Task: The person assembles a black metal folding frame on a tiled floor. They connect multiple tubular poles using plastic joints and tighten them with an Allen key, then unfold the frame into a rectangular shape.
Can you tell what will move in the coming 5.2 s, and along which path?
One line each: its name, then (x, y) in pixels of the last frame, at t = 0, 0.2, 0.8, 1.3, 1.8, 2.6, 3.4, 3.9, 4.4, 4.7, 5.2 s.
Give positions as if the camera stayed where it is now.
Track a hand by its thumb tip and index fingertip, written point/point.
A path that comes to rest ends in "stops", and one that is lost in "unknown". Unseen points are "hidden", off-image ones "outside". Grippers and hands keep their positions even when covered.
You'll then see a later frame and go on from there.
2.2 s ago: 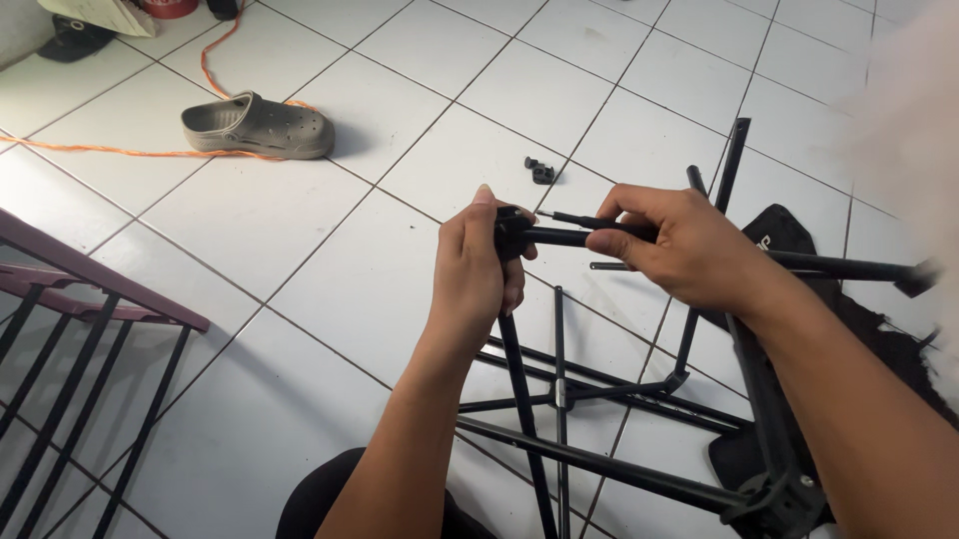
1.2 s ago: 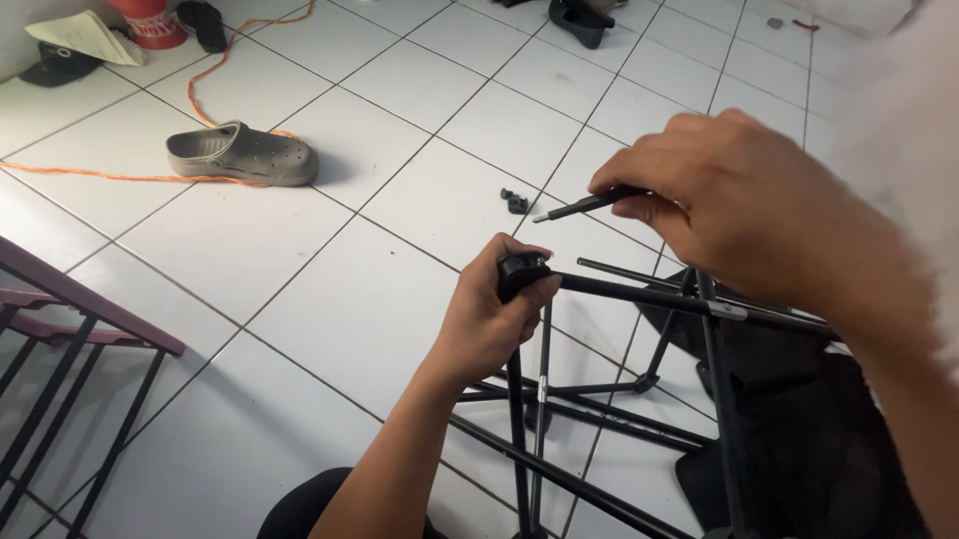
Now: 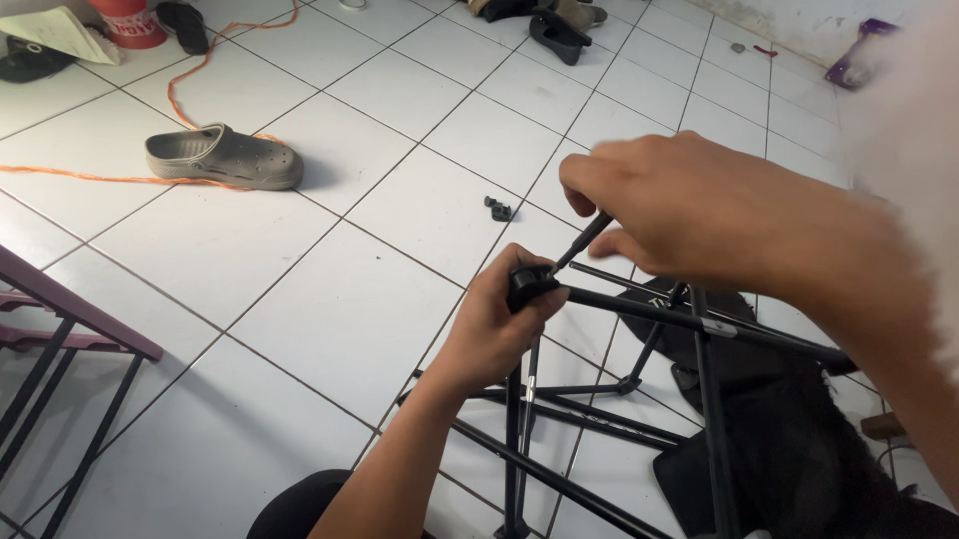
black metal folding frame: (617, 392) (616, 391) (613, 392) (514, 312) (525, 292) (499, 281) (493, 271) (498, 266) (494, 280) stops
small black screwdriver: (590, 234) (579, 248) (604, 285) (625, 316) (597, 388) (547, 397) (538, 414) (529, 405) (529, 407) (530, 415) (533, 414)
left hand: (565, 294)/(551, 282) (565, 298)/(551, 283) (575, 305)/(564, 292) (571, 323)/(594, 302) (540, 363)/(558, 325) (521, 391)/(523, 350) (513, 402)/(504, 372) (507, 403)/(498, 370) (507, 409)/(496, 384) (511, 408)/(504, 376) (518, 417)/(510, 387)
right hand: (581, 243)/(603, 226) (579, 250)/(627, 240) (594, 259)/(629, 256) (646, 347)/(651, 321) (601, 412)/(602, 383) (547, 402)/(535, 410) (542, 404)/(530, 416) (531, 400)/(520, 425) (527, 417)/(533, 422) (536, 403)/(520, 430) (535, 413)/(530, 445)

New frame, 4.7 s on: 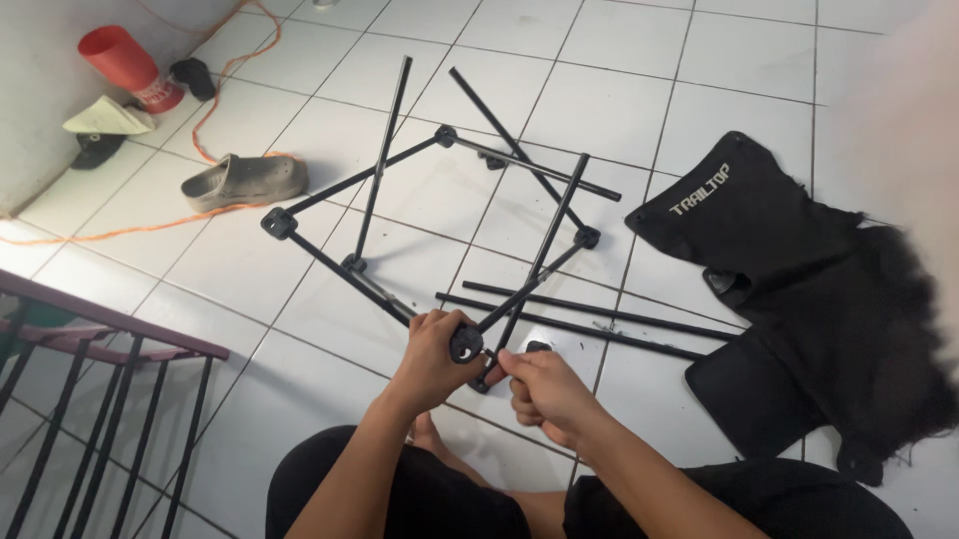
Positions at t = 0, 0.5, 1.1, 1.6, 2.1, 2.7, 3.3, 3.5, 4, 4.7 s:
black metal folding frame: (441, 243) (444, 242) (446, 244) (448, 244) (448, 246) (430, 257) (416, 256) (414, 256) (412, 251) (420, 248)
small black screwdriver: (502, 361) (502, 360) (500, 363) (498, 361) (501, 364) (599, 294) (555, 309) (550, 308) (543, 317) (566, 318)
left hand: (482, 358)/(471, 331) (489, 365)/(478, 339) (488, 369)/(477, 341) (488, 372)/(476, 344) (495, 371)/(479, 343) (336, 365)/(346, 327) (515, 325)/(514, 279) (511, 333)/(502, 282) (505, 323)/(497, 298) (511, 307)/(507, 296)
right hand: (504, 349)/(495, 376) (502, 358)/(506, 389) (497, 359)/(504, 387) (501, 368)/(509, 374) (499, 362)/(501, 388) (581, 285)/(579, 296) (539, 308)/(529, 309) (534, 314)/(528, 298) (516, 313)/(514, 313) (536, 311)/(527, 317)

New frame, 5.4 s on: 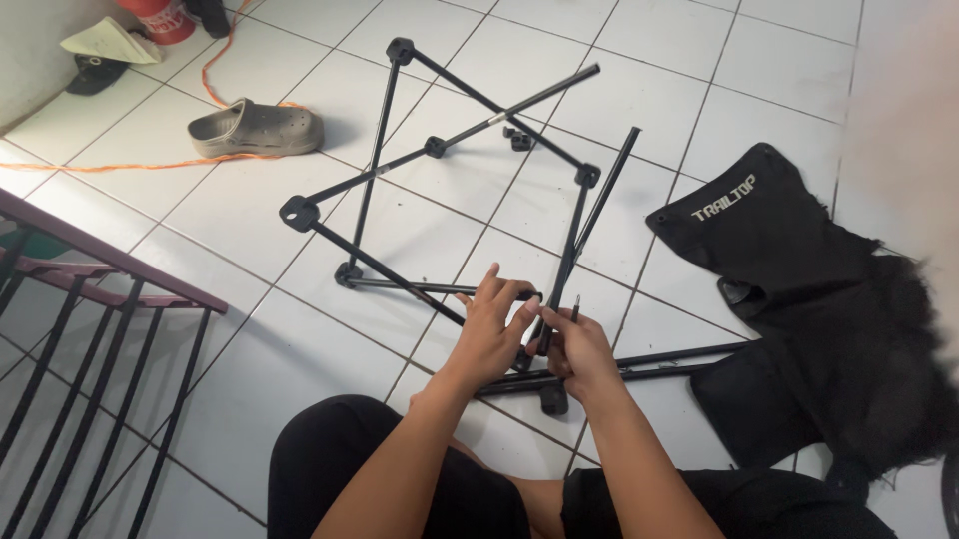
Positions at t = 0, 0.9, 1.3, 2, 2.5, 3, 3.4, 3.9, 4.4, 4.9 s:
black metal folding frame: (457, 222) (459, 227) (460, 228) (461, 243) (464, 235) (451, 243) (457, 240) (463, 249) (495, 264) (498, 265)
small black screwdriver: (574, 317) (588, 315) (585, 319) (605, 326) (610, 323) (619, 320) (588, 308) (608, 289) (572, 296) (620, 295)
left hand: (536, 304)/(532, 290) (565, 369)/(544, 301) (565, 381)/(538, 304) (577, 384)/(565, 307) (579, 375)/(555, 326) (586, 377)/(549, 304) (588, 379)/(547, 302) (275, 239)/(259, 233) (364, 236)/(391, 214) (349, 230)/(372, 198)
right hand: (550, 312)/(542, 322) (565, 305)/(560, 316) (566, 305)/(554, 326) (580, 307)/(563, 311) (585, 305)/(570, 309) (592, 303)/(579, 289) (546, 301)/(577, 279) (566, 305)/(608, 261) (557, 302)/(571, 275) (592, 281)/(602, 269)

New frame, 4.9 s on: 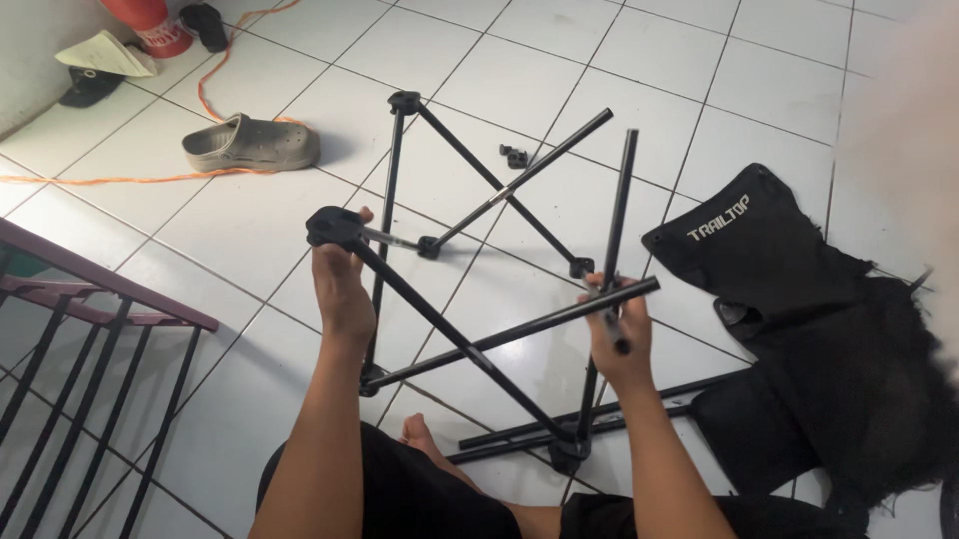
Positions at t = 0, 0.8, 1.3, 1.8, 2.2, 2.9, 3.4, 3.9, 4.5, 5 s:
black metal folding frame: (487, 284) (518, 290) (523, 303) (522, 307) (530, 287) (481, 287) (478, 264) (512, 261) (494, 274) (485, 287)
small black screwdriver: (611, 314) (607, 308) (606, 299) hidden hidden (603, 332) (543, 327) (568, 308) (595, 288) (615, 311)
left hand: (333, 251)/(360, 216) (457, 240)/(424, 206) (467, 259)/(465, 242) (514, 284)/(499, 256) (521, 288)/(505, 248) (426, 275)/(413, 227) (458, 268)/(441, 225) (488, 313)/(487, 266) (412, 297)/(408, 274) (390, 287)/(375, 277)
right hand: (583, 301)/(593, 288) (574, 293)/(587, 289) (585, 277)/(578, 286) (550, 297)/(530, 308) (549, 313)/(540, 297) (565, 317)/(569, 306) (511, 327)/(523, 312) (506, 286)/(510, 257) (565, 291)/(578, 284) (589, 300)/(597, 289)

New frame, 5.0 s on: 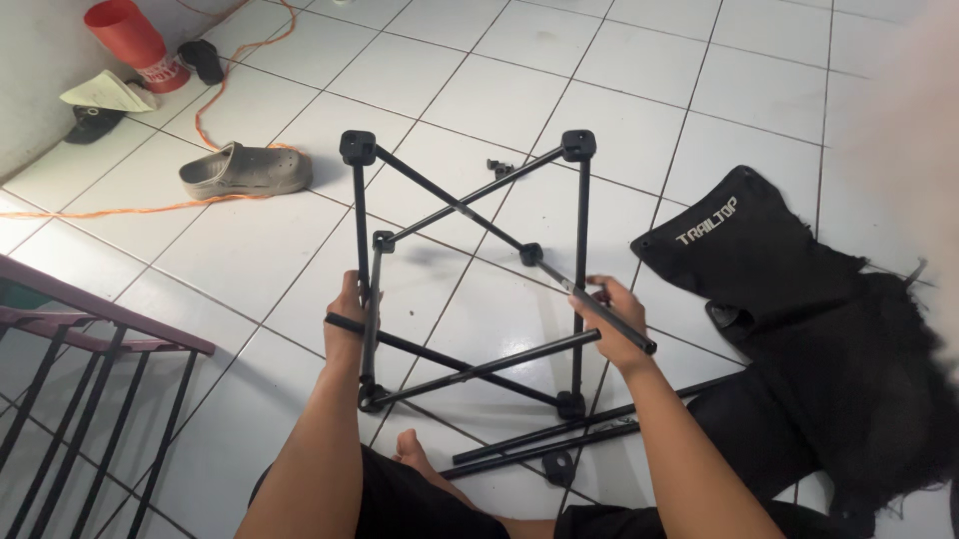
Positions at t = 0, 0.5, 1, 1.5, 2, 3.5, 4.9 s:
black metal folding frame: (472, 284) (463, 274) (445, 272) (480, 260) (482, 263) (472, 274) (495, 266)
small black screwdriver: (602, 302) (591, 352) (577, 338) (583, 339) (578, 343) (579, 362) (661, 320)
left hand: (378, 289)/(363, 281) (329, 276)/(351, 276) (286, 295)/(329, 288) (382, 298)/(330, 278) (379, 286)/(301, 269) (349, 271)/(341, 295) (450, 312)/(412, 300)
right hand: (575, 292)/(584, 281) (621, 295)/(569, 279) (622, 295)/(558, 287) (647, 291)/(585, 272) (616, 292)/(564, 273) (594, 302)/(557, 293) (633, 307)/(645, 275)

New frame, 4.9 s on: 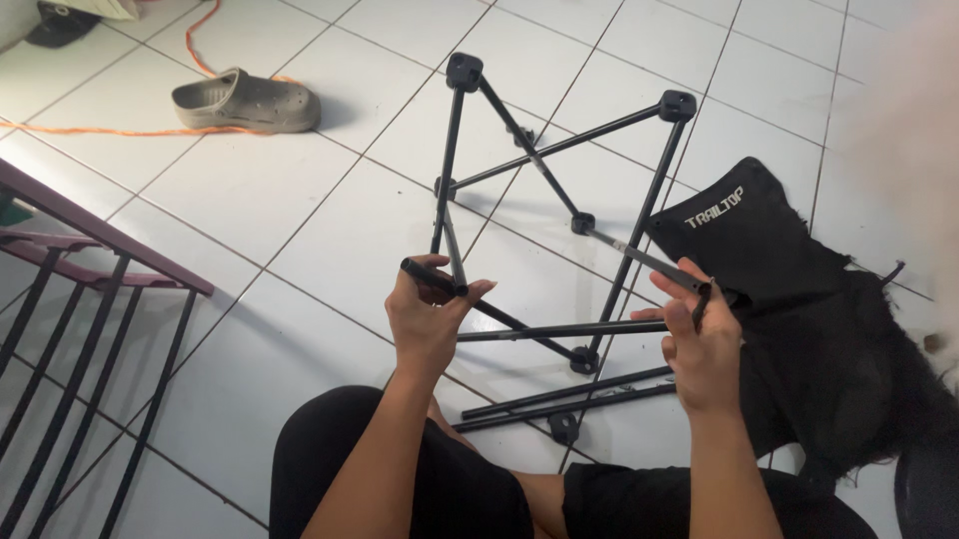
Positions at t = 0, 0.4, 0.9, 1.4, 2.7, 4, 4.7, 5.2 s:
black metal folding frame: (539, 240) (541, 238) (548, 235) (551, 231) (529, 214) (519, 197) (524, 190) (571, 178)
small black screwdriver: (700, 308) (697, 321) (693, 327) (699, 317) (653, 329) (619, 324) (618, 323) (679, 305)
left hand: (491, 282)/(450, 267) (481, 277)/(453, 267) (469, 269)/(441, 259) (470, 271)/(436, 261) (474, 264)/(479, 273) (472, 273)/(452, 227) (480, 277)/(441, 223) (442, 266)/(430, 240)
right hand: (679, 292)/(683, 264) (649, 320)/(684, 272) (647, 328)/(685, 275) (650, 310)/(688, 264) (624, 324)/(625, 313) (600, 322)/(597, 318) (598, 321)/(596, 316) (662, 301)/(651, 297)

